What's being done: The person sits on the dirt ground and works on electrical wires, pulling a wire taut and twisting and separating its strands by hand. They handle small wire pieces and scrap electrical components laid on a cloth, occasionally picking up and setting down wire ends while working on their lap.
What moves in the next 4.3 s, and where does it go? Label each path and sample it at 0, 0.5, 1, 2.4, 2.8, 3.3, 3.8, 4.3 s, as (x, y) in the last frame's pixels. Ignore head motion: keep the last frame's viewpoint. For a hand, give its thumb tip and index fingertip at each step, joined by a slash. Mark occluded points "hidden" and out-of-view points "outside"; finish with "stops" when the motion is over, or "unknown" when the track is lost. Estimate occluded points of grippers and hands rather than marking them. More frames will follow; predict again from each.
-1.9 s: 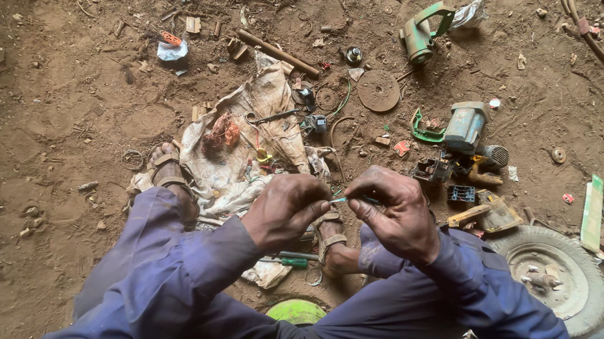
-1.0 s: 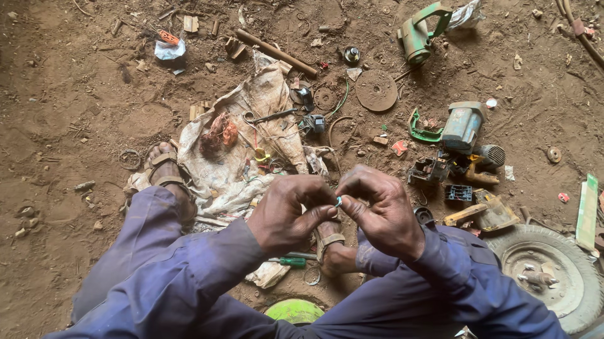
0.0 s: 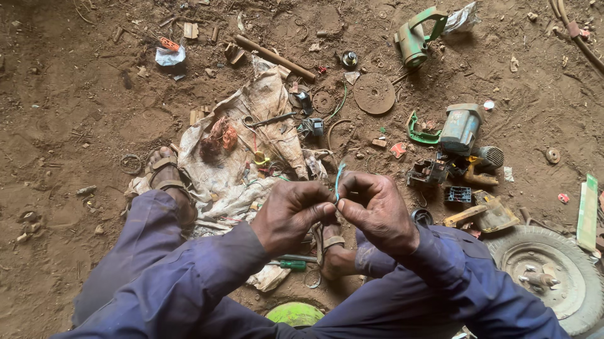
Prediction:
thin blue insulated copper wire: (337, 191) (329, 185) (333, 180) (328, 173) (337, 175) (327, 193) (338, 199) (340, 207)
left hand: (333, 208)/(338, 208) (325, 200)/(331, 196) (321, 198)/(323, 204) (321, 193)/(315, 198) (323, 188)/(325, 187) (311, 180)/(306, 187) (319, 193)/(312, 190) (310, 217)/(301, 224)
right hand: (338, 206)/(339, 206) (334, 198)/(342, 195) (320, 195)/(335, 193) (333, 183)/(328, 186) (329, 182)/(326, 181) (326, 193)/(325, 193) (350, 195)/(342, 190) (397, 226)/(387, 233)

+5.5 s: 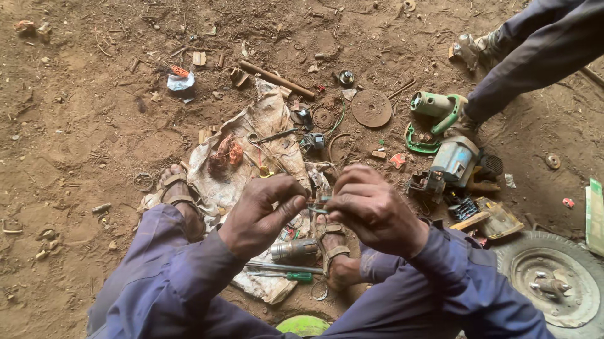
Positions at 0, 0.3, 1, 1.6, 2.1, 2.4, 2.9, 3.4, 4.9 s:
thin blue insulated copper wire: (318, 208) (322, 214) (320, 195) (303, 191) (311, 194) (330, 181) (350, 188) (284, 173) (308, 198)
left hand: (308, 202)/(303, 204) (319, 219)/(309, 215) (224, 174)/(237, 188) (283, 194)/(291, 202) (302, 207)/(305, 205) (304, 205)/(304, 207) (302, 223)/(298, 233) (257, 180)/(268, 181) (248, 195)/(248, 204)
right hand: (325, 223)/(325, 205) (322, 219)/(335, 214) (392, 197)/(381, 206) (331, 198)/(317, 191) (324, 187)/(319, 198) (349, 149)/(345, 161) (415, 112)/(416, 120) (290, 216)/(282, 183) (371, 202)/(372, 206)

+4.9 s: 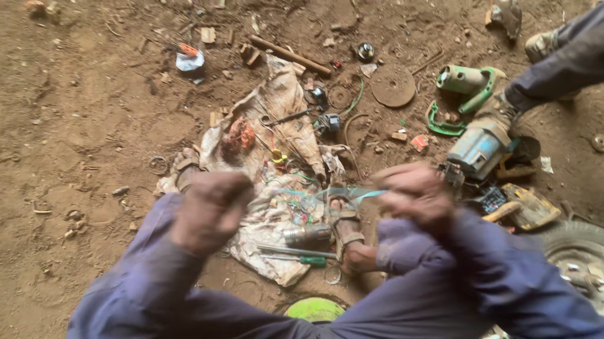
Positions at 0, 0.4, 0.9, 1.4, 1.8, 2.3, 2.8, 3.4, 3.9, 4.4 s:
thin blue insulated copper wire: (316, 192) (271, 176) (305, 184) (313, 175) (326, 149) (379, 141) (329, 166) (331, 171) (323, 164) (316, 132)
left hand: (252, 189)/(253, 198) (252, 181)/(251, 185) (293, 173)/(291, 175) (307, 183)/(301, 190) (320, 161)/(322, 176) (319, 197)/(323, 200) (298, 177)/(304, 180) (328, 181)/(324, 168) (301, 147)/(282, 166) (265, 133)/(258, 151)
right hand: (385, 199)/(387, 202) (354, 197)/(352, 173) (317, 188)/(298, 193) (328, 163)/(322, 170) (342, 114)/(339, 122) (444, 58)/(442, 58) (352, 169)/(339, 153) (333, 172)/(338, 171) (350, 173)/(351, 192) (384, 140)/(380, 149)

